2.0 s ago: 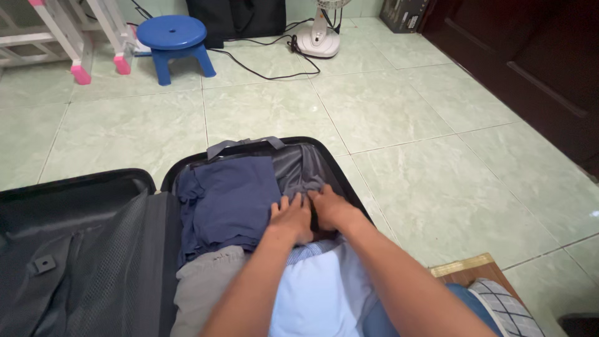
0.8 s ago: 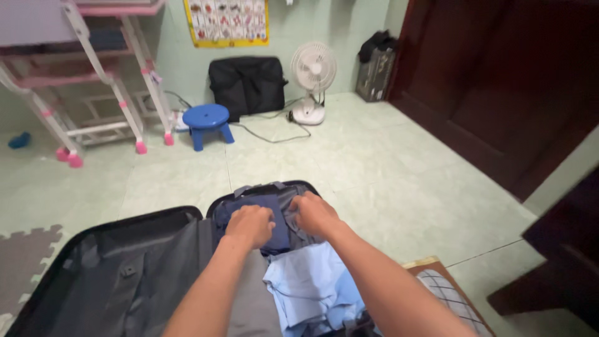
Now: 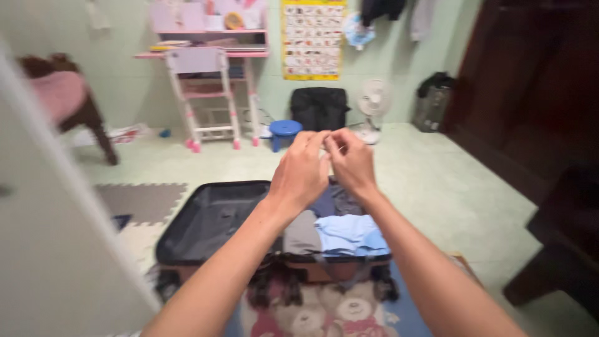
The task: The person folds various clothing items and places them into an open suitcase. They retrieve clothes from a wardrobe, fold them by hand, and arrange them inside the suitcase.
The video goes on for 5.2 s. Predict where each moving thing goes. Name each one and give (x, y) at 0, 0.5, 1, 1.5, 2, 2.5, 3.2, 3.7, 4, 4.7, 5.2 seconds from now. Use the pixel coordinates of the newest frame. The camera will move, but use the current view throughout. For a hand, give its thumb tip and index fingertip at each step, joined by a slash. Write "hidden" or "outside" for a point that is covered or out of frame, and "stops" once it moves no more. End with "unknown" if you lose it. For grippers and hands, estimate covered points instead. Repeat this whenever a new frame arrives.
gray underwear bundle: hidden hidden outside outside outside outside outside hidden outside (309, 157) (351, 150)
left hand: (327, 157)/(327, 134) (84, 236)/(82, 212) outside outside outside outside outside unknown
right hand: (327, 138)/(329, 139) (106, 151)/(116, 152) outside outside outside outside outside unknown

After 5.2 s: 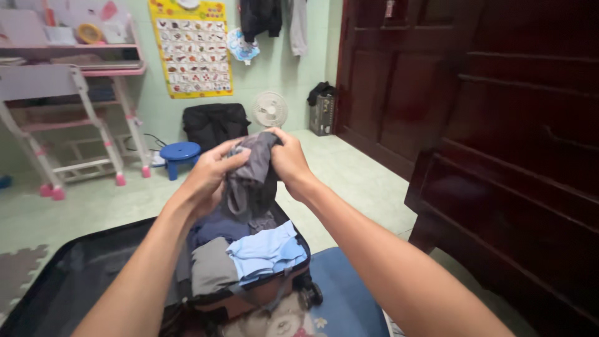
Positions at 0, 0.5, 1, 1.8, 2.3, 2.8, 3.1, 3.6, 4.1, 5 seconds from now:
gray underwear bundle: (251, 178) (252, 204) (251, 225) (254, 225) (240, 231) (243, 234) (248, 213) (245, 215) (243, 213) (258, 239)
left hand: (246, 152)/(252, 139) (248, 194)/(244, 197) (245, 225)/(242, 219) (254, 216)/(251, 215) (194, 241)/(189, 235) (225, 219)/(220, 220) (246, 196)/(240, 200) (246, 201)/(251, 197) (221, 211)/(227, 208) (265, 232)/(267, 232)
right hand: (272, 151)/(258, 138) (268, 195)/(257, 188) (266, 218)/(257, 211) (261, 229)/(258, 228) (278, 210)/(288, 213) (262, 211)/(263, 216) (249, 181)/(245, 194) (258, 211)/(244, 190) (256, 189)/(253, 193) (262, 212)/(275, 202)

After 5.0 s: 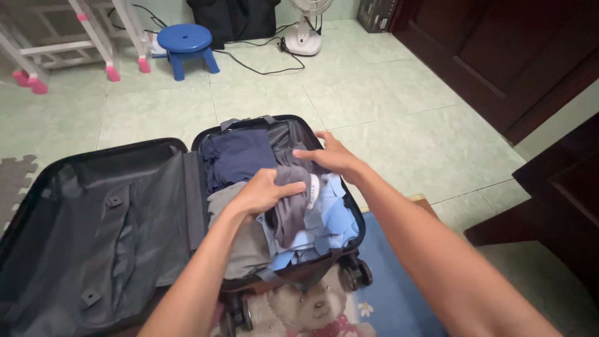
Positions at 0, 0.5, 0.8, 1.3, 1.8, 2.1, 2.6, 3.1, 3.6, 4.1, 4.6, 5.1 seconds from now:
gray underwear bundle: (292, 201) (294, 180) (288, 136) (290, 153) stops
left hand: (301, 189)/(303, 185) (295, 153)/(273, 152) (284, 132)/(281, 132) (287, 169)/(280, 151) (300, 181)/(285, 152) (298, 182)/(286, 155) (299, 183)/(286, 154) (300, 182)/(285, 153) (296, 175)/(282, 150) (264, 157)/(259, 155) (273, 168)/(264, 164) (254, 295)/(231, 261)
right hand: (296, 153)/(315, 136) (299, 169)/(292, 172) (292, 122)/(291, 128) (295, 152)/(291, 141) (293, 161)/(291, 149) (290, 159)/(290, 150) (290, 159)/(290, 150) (289, 160)/(290, 150) (289, 158)/(293, 144) (285, 150)/(285, 141) (289, 142)/(289, 125) (266, 195)/(267, 152)

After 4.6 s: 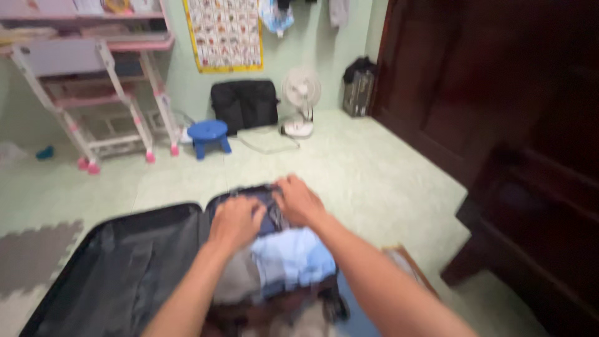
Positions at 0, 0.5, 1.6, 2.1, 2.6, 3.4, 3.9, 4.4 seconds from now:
left hand: (264, 209)/(259, 209) (242, 229)/(235, 219) unknown
right hand: (275, 195)/(275, 186) (247, 196)/(249, 182) unknown

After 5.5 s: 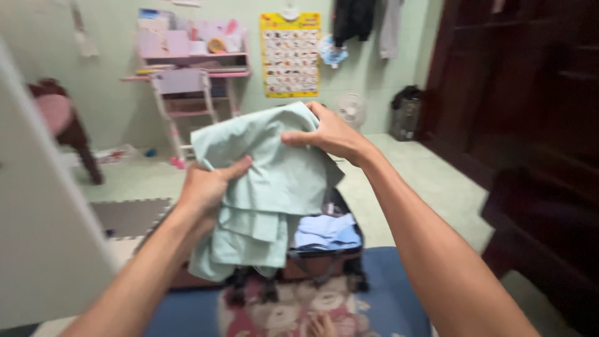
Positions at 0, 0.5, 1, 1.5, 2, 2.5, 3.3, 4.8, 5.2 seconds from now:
mint green garment: (262, 187) (301, 161) (307, 191) (299, 193) (304, 187) (298, 206) (287, 172) (299, 159) (299, 191)
left hand: (249, 160)/(246, 152) (292, 138)/(290, 131) (295, 178)/(294, 172) (286, 181)/(285, 176) (301, 188)/(287, 178) (282, 193)/(293, 192) (281, 163)/(282, 162) (287, 150)/(293, 152) (290, 179)/(293, 182)
right hand: (288, 140)/(296, 117) (376, 107)/(343, 119) (328, 159)/(321, 162) (315, 171)/(307, 173) (308, 178)/(309, 178) (325, 172)/(335, 171) (324, 191)/(318, 198) (316, 146)/(307, 150) (313, 171)/(307, 183)

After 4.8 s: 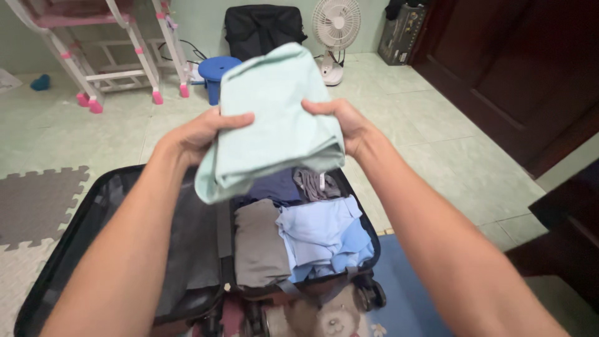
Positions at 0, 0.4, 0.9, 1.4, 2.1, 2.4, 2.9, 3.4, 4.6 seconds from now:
mint green garment: (273, 120) (273, 161) (293, 188) (270, 153) (268, 178) (267, 186) (258, 180) (267, 190) (261, 184)
left hand: (251, 119)/(261, 112) (260, 156)/(264, 155) (284, 181)/(287, 178) (255, 158)/(255, 153) (251, 177)/(239, 170) (252, 182)/(234, 173) (261, 196)/(227, 192) (252, 182)/(247, 172) (263, 188)/(257, 174)
right hand: (305, 105)/(287, 106) (297, 139)/(287, 153) (315, 173)/(306, 176) (300, 155)/(291, 152) (285, 177)/(290, 170) (287, 174)/(288, 168) (267, 155)/(267, 157) (267, 179)/(293, 169) (262, 177)/(264, 166)

